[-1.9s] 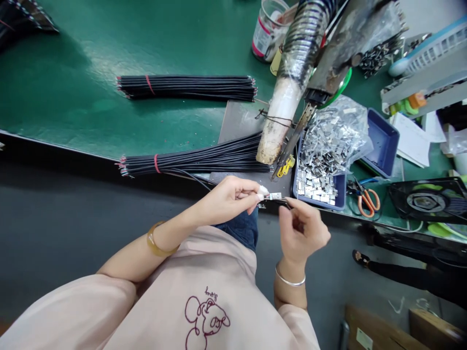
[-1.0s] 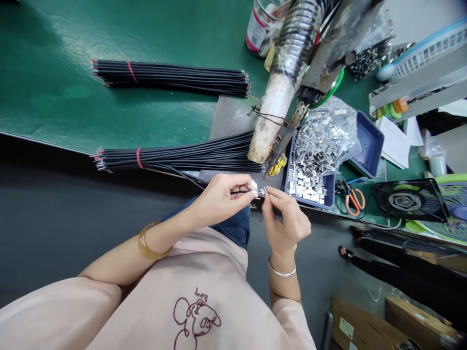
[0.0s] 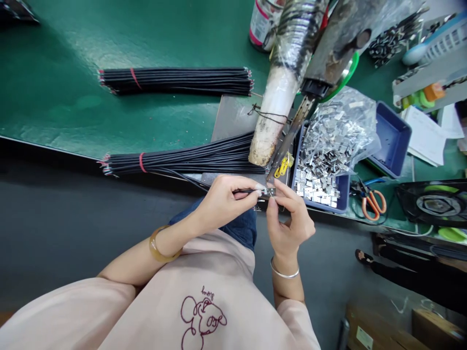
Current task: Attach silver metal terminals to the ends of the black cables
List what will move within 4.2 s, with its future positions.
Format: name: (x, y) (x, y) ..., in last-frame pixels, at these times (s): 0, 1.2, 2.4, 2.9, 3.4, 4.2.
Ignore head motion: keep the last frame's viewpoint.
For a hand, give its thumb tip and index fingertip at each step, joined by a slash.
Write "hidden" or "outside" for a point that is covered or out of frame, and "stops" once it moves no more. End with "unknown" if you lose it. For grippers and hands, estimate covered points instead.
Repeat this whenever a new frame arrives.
black cable: (184, 177) (183, 178) (197, 184) stops
silver metal terminal: (269, 193) (269, 182) (256, 208) stops
thin solder wire: hidden hidden (294, 137) (294, 137) (294, 137) (310, 127)

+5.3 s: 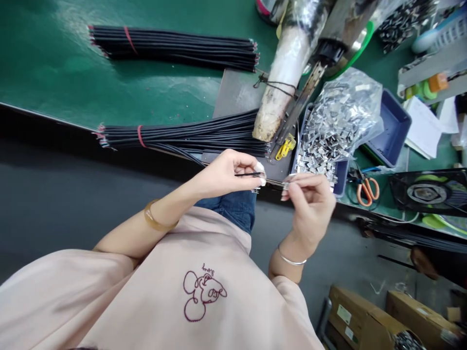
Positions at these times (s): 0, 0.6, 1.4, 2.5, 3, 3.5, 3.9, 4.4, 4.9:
silver metal terminal: hidden (337, 169) (267, 175) (268, 173) (276, 167) (269, 170) (270, 164) stops
left hand: (265, 184)/(262, 182) (267, 184)/(260, 183) (264, 180)/(256, 182) (262, 173)/(258, 175) (263, 177)/(259, 180) (262, 173)/(260, 175) (263, 168)/(261, 174) stops
right hand: (289, 181)/(296, 186) (334, 171)/(333, 177) (267, 180)/(265, 178) (266, 183)/(266, 183) (281, 180)/(280, 180) (276, 182)/(278, 181) (262, 179)/(263, 181) (269, 171)/(269, 169) (269, 170)/(269, 169)

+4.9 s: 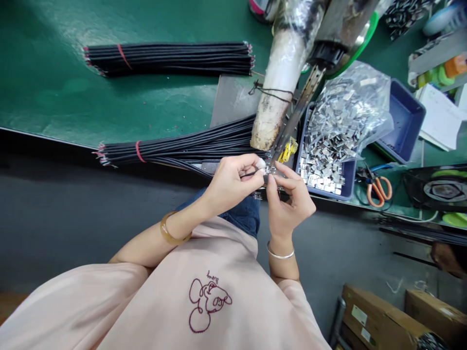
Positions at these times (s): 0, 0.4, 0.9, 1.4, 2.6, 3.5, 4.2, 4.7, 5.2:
silver metal terminal: (270, 170) (271, 173) (272, 175) (270, 172) (271, 181) (269, 178) (269, 173) (272, 170) (270, 197)
left hand: (264, 174)/(260, 180) (263, 178)/(259, 183) (263, 178)/(261, 184) (264, 176)/(261, 181) (262, 179)/(245, 197) (263, 187)/(260, 193) (265, 178)/(263, 184) (265, 174)/(264, 181) (260, 200)/(264, 202)
right hand: (271, 179)/(270, 177) (270, 181)/(272, 182) (276, 185)/(278, 184) (267, 182)/(267, 186) (267, 191)/(272, 186) (264, 186)/(262, 185) (273, 186)/(273, 185) (271, 183)/(272, 187) unknown

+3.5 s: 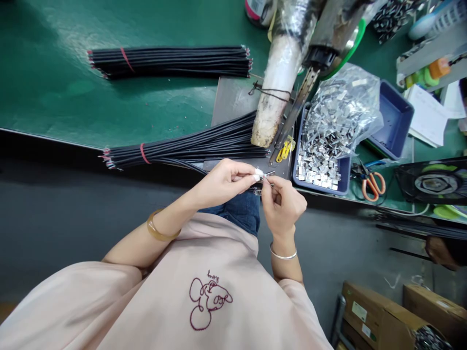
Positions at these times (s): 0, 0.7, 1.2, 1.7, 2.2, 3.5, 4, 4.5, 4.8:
silver metal terminal: (269, 174) (269, 169) (271, 166) (270, 193) (268, 183) hidden hidden hidden hidden
silver metal terminal: hidden hidden hidden hidden (314, 166) (331, 170) (280, 176) (267, 173) (281, 173)
left hand: (263, 182)/(260, 188) (265, 174)/(264, 180) (265, 170)/(264, 176) (260, 195)/(264, 197) (250, 158)/(250, 165) (264, 180)/(266, 180) (263, 182)/(263, 183) (265, 182)/(257, 188) (267, 179)/(263, 183)
right hand: (264, 181)/(262, 181) (273, 182)/(272, 181) (271, 178)/(273, 182) unknown

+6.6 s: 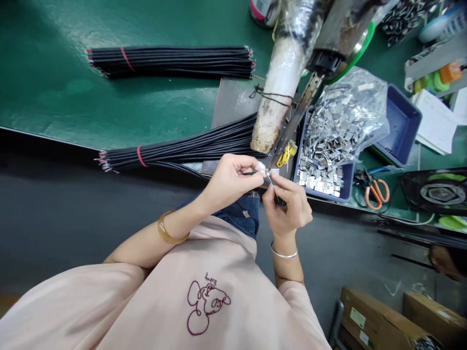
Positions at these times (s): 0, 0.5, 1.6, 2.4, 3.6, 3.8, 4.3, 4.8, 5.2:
silver metal terminal: (273, 172) (270, 173) (270, 181) (270, 174) (269, 187) (269, 186) (269, 186) (270, 172) (271, 172)
left hand: (263, 177)/(261, 183) (262, 176)/(261, 182) (263, 184)/(263, 187) (260, 175)/(259, 184) (259, 189)/(253, 204) (260, 186)/(249, 200) (262, 189)/(259, 195) (267, 174)/(261, 180) (266, 175)/(259, 181)
right hand: (269, 185)/(269, 192) (267, 187)/(268, 192) (279, 181)/(280, 184) (270, 179)/(270, 180) (278, 182)/(283, 188) (266, 192)/(270, 186) (312, 197)/(320, 188) (272, 180)/(273, 184) (270, 186)/(271, 192)

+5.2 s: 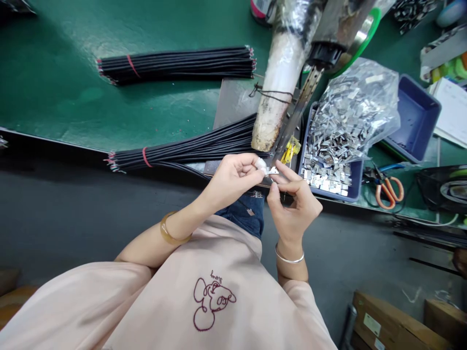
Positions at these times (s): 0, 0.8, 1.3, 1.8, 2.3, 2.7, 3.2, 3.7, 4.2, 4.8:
silver metal terminal: (273, 171) (254, 196) hidden hidden hidden hidden hidden hidden hidden hidden
silver metal terminal: hidden hidden (316, 173) (332, 186) (293, 180) (269, 180) (267, 180) (268, 181) (269, 176) (273, 167)
thin solder wire: hidden (336, 155) (321, 156) (307, 158) (293, 159) hidden hidden hidden hidden hidden
left hand: (267, 174)/(261, 180) (254, 212)/(258, 206) (224, 138)/(219, 134) (246, 149)/(245, 148) (256, 178)/(256, 183) (261, 184)/(261, 190) (261, 188)/(260, 196) (263, 182)/(261, 188) (264, 179)/(250, 189) (265, 171)/(263, 179)
right hand: (272, 185)/(273, 192) (363, 196)/(369, 190) (321, 171)/(321, 175) (343, 173)/(346, 181) (295, 187)/(294, 190) (271, 186)/(268, 185) (269, 190)/(266, 190) (277, 195)/(274, 194) (268, 191)/(268, 194) (273, 179)/(272, 180)

